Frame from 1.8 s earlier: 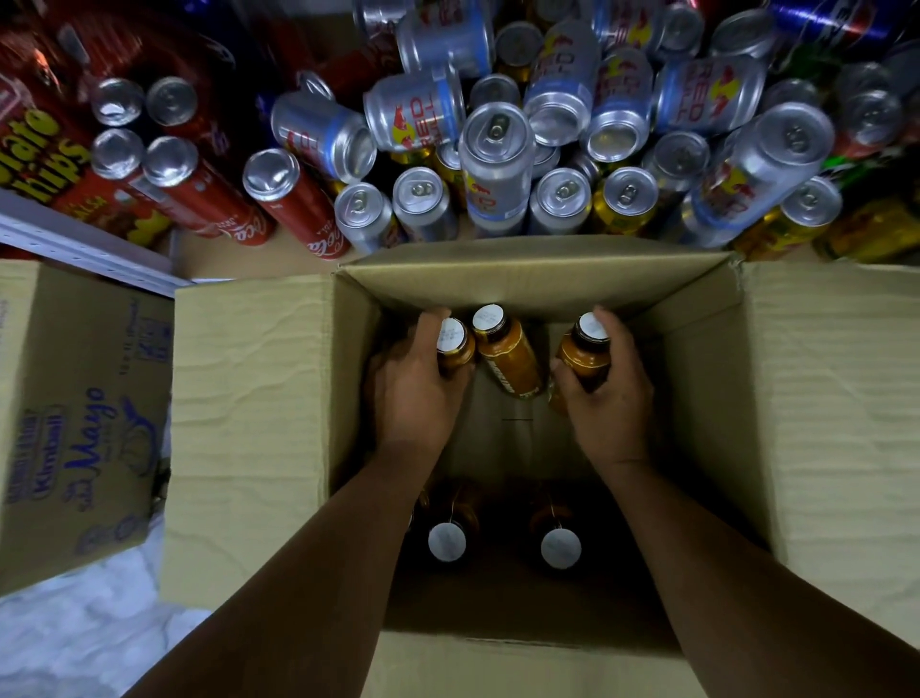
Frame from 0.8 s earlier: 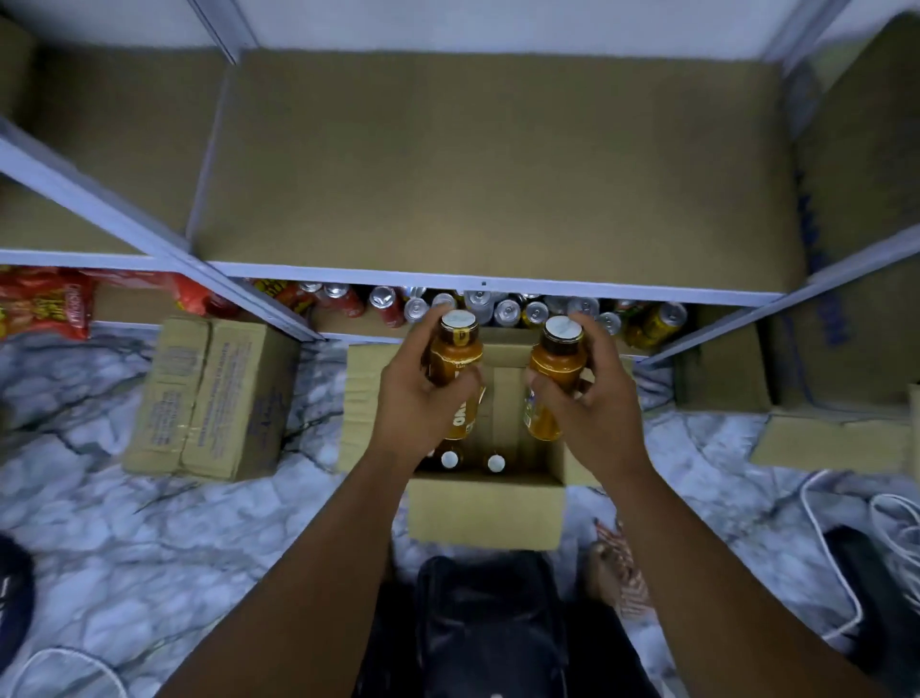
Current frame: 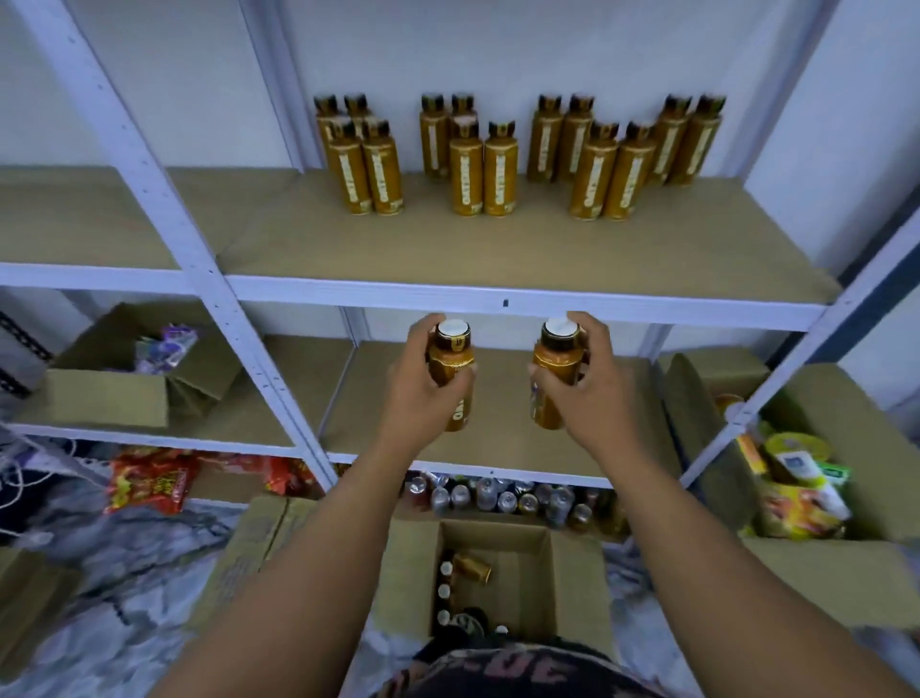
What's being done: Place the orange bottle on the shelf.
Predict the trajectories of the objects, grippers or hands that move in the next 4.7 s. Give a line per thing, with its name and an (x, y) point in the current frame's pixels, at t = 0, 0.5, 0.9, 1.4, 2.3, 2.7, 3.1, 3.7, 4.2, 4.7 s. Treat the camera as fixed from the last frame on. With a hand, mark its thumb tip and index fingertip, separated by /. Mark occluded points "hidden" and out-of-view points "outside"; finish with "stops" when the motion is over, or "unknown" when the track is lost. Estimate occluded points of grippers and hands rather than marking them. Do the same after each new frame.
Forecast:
orange Oatside bottle: (451, 373) (473, 233) (475, 224) (478, 208) (475, 215) (486, 214) (485, 215) (485, 214) (496, 213) (496, 212)
orange Oatside bottle: (556, 373) (557, 240) (554, 224) (550, 209) (550, 215) (546, 210) (544, 215) stops
left hand: (474, 368)/(448, 317) (499, 221)/(467, 170) (496, 210)/(466, 160) (498, 209)/(465, 148) (492, 251)/(438, 189) (502, 250)/(459, 193) (502, 249)/(460, 197) (501, 250)/(459, 197) (508, 249)/(468, 194) (508, 247)/(471, 195)
right hand: (530, 369)/(565, 318) (532, 233)/(572, 178) (532, 215)/(571, 158) (529, 208)/(571, 147) (534, 248)/(578, 190) (520, 236)/(580, 187) (524, 243)/(572, 196) stops

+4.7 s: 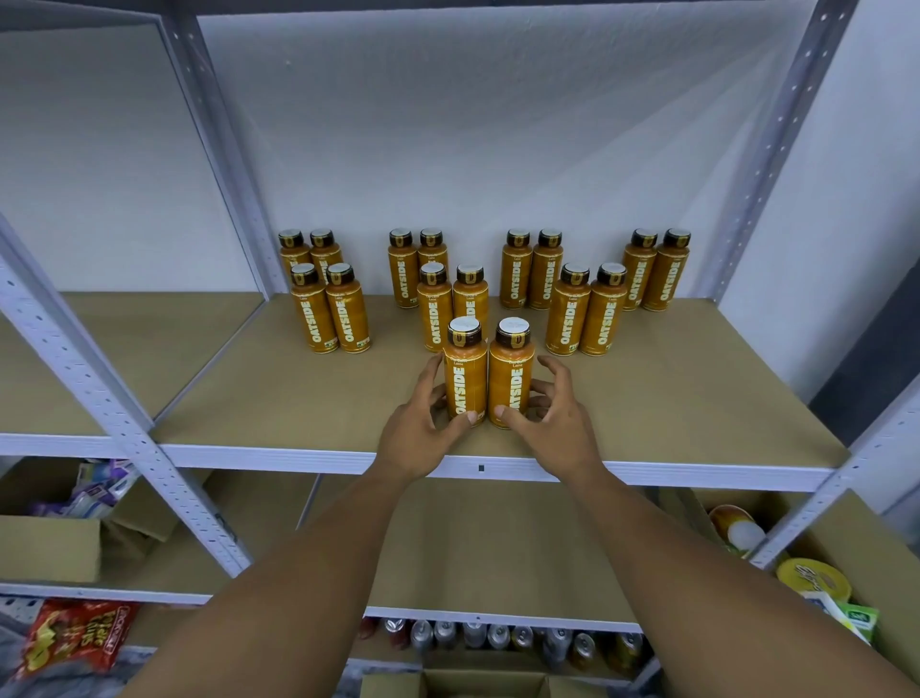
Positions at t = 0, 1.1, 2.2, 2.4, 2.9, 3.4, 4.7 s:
orange Oatside bottle: (466, 371) (478, 374) (709, 329) (713, 316) (714, 301) (716, 301) (706, 312)
orange Oatside bottle: (510, 371) (522, 375) (761, 330) (760, 315) (757, 300) (756, 300) (748, 314)
left hand: (481, 411)/(438, 351) (475, 377)/(470, 311) (688, 336)/(690, 277) (694, 326)/(693, 268) (695, 313)/(694, 257) (695, 312)/(693, 257) (618, 447)/(602, 427)
right hand: (495, 406)/(542, 355) (504, 376)/(526, 313) (725, 335)/(749, 287) (729, 323)/(752, 277) (730, 309)/(753, 266) (723, 311)/(754, 263) (672, 454)/(672, 441)

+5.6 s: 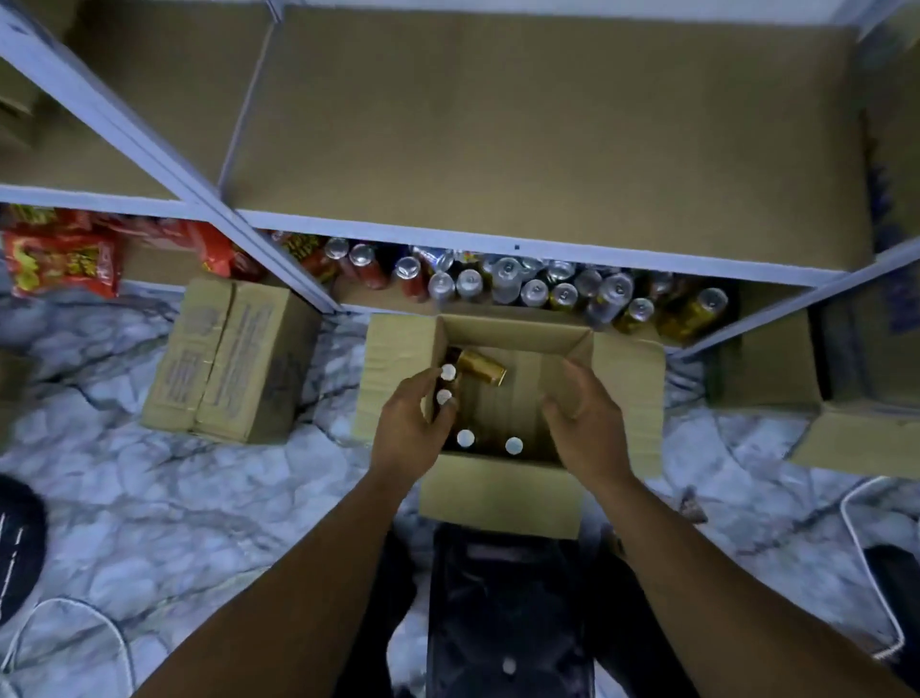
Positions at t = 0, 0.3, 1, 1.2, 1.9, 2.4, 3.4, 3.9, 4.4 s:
orange Oatside bottle: (448, 376) (448, 376) (458, 373) (458, 371) (469, 365) (475, 363) (480, 357) (442, 284) hidden
orange Oatside bottle: (513, 443) (513, 443) (515, 440) (513, 423) (524, 373) (517, 365) (534, 363) (737, 215) hidden
left hand: (446, 402)/(439, 371) (464, 401)/(460, 376) (465, 380)/(452, 356) (467, 379)/(451, 353) (474, 370)/(464, 346) (479, 375)/(472, 348) (490, 360)/(482, 321) (481, 278)/(453, 136) unknown
right hand: (544, 394)/(565, 362) (521, 420)/(535, 391) (506, 454)/(501, 422) (509, 428)/(508, 403) (523, 372)/(527, 363) (512, 377)/(521, 348) (524, 364)/(545, 335) (610, 249)/(684, 127) unknown

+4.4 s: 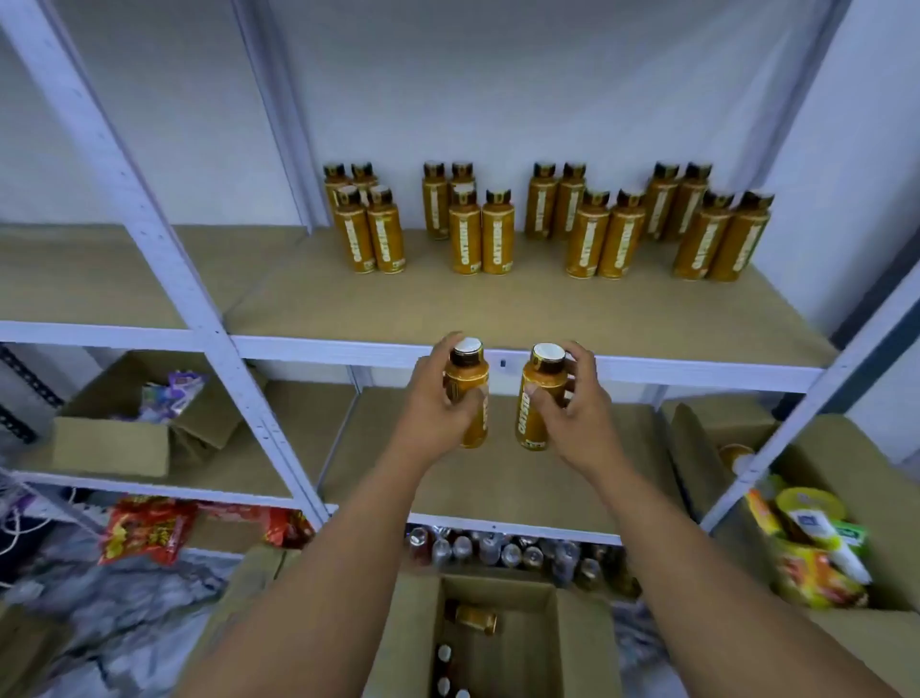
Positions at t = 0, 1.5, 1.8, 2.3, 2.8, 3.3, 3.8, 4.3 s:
orange Oatside bottle: (466, 391) (470, 277) (469, 279) (469, 279) (472, 278) (474, 277) stops
orange Oatside bottle: (540, 396) (535, 278) (536, 279) (536, 278) (531, 276) (532, 277) (522, 277) (519, 279)
left hand: (481, 387)/(463, 335) (486, 285)/(447, 224) (490, 316)/(444, 264) (492, 312)/(442, 260) (490, 314)/(442, 261) (488, 312)/(443, 263) (490, 313)/(452, 264) (490, 317)/(458, 265)
right hand: (528, 386)/(554, 344) (516, 299)/(560, 238) (518, 303)/(571, 255) (511, 309)/(561, 260) (508, 307)/(561, 258) (514, 307)/(561, 260) (510, 309)/(559, 259) (508, 310)/(554, 262)

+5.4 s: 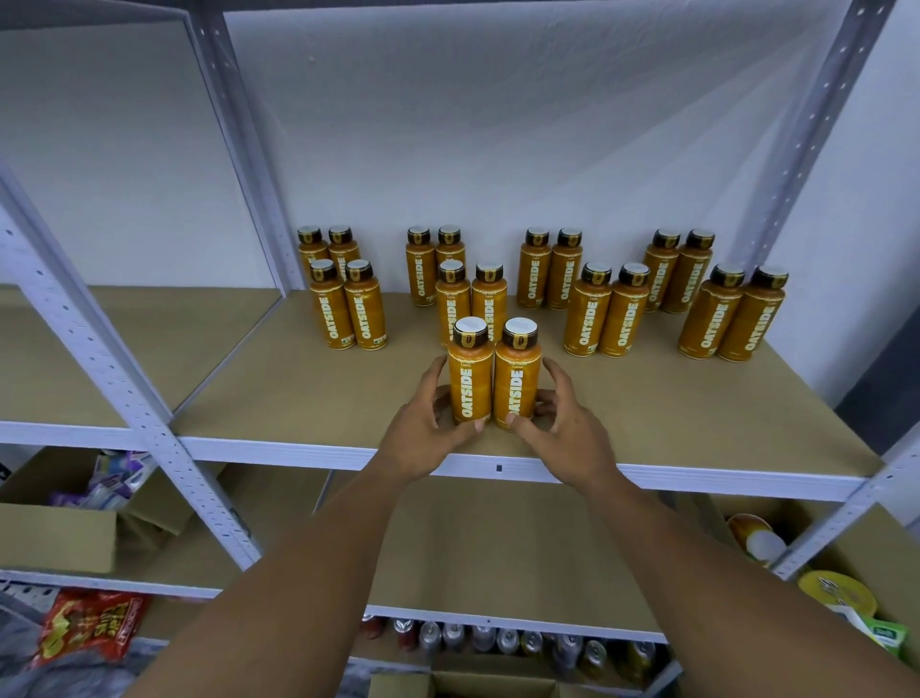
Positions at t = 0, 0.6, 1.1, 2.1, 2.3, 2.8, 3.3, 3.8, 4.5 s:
orange Oatside bottle: (470, 373) (470, 374) (429, 379) (288, 372) (287, 370) (288, 368) (285, 367) (285, 369) (295, 366)
orange Oatside bottle: (516, 373) (512, 375) (471, 381) (327, 372) (327, 370) (326, 368) (327, 368) (328, 370) (336, 367)
left hand: (486, 421)/(442, 353) (479, 373)/(467, 304) (433, 377)/(428, 315) (282, 368)/(280, 307) (283, 366)/(279, 305) (282, 363)/(279, 303) (282, 361)/(276, 300) (282, 362)/(276, 301) (300, 438)/(290, 401)
right hand: (504, 411)/(547, 355) (499, 375)/(516, 311) (461, 376)/(475, 315) (309, 366)/(329, 311) (312, 362)/(330, 310) (307, 362)/(330, 309) (309, 363)/(333, 309) (310, 363)/(334, 309) (364, 447)/(389, 419)

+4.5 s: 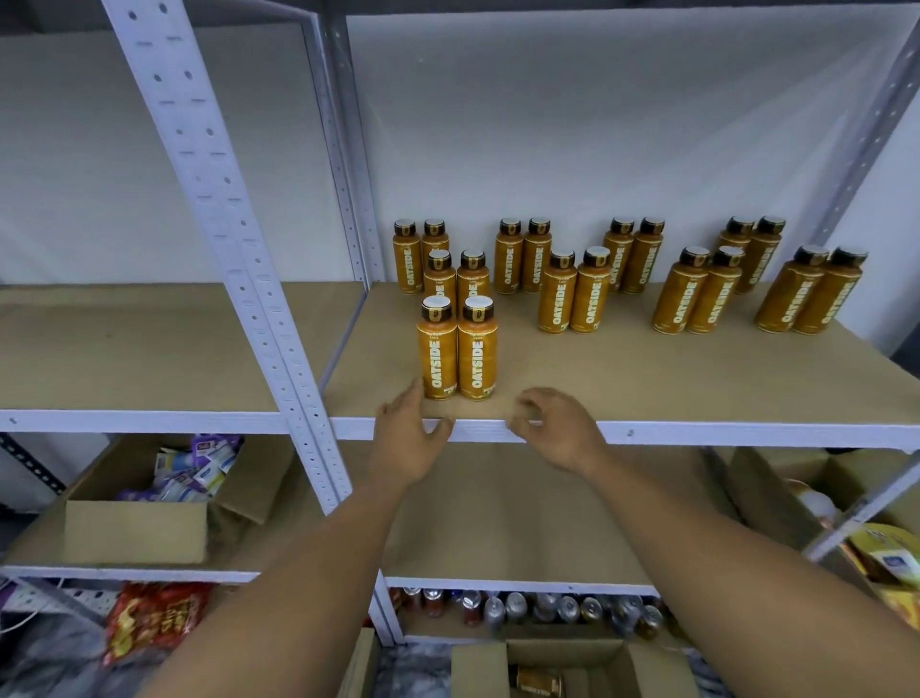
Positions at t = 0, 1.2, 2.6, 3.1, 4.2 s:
left hand: (451, 414)/(431, 381) outside outside/(505, 667) stops
right hand: (510, 420)/(521, 396) outside/(620, 689) outside outside outside/(541, 690)

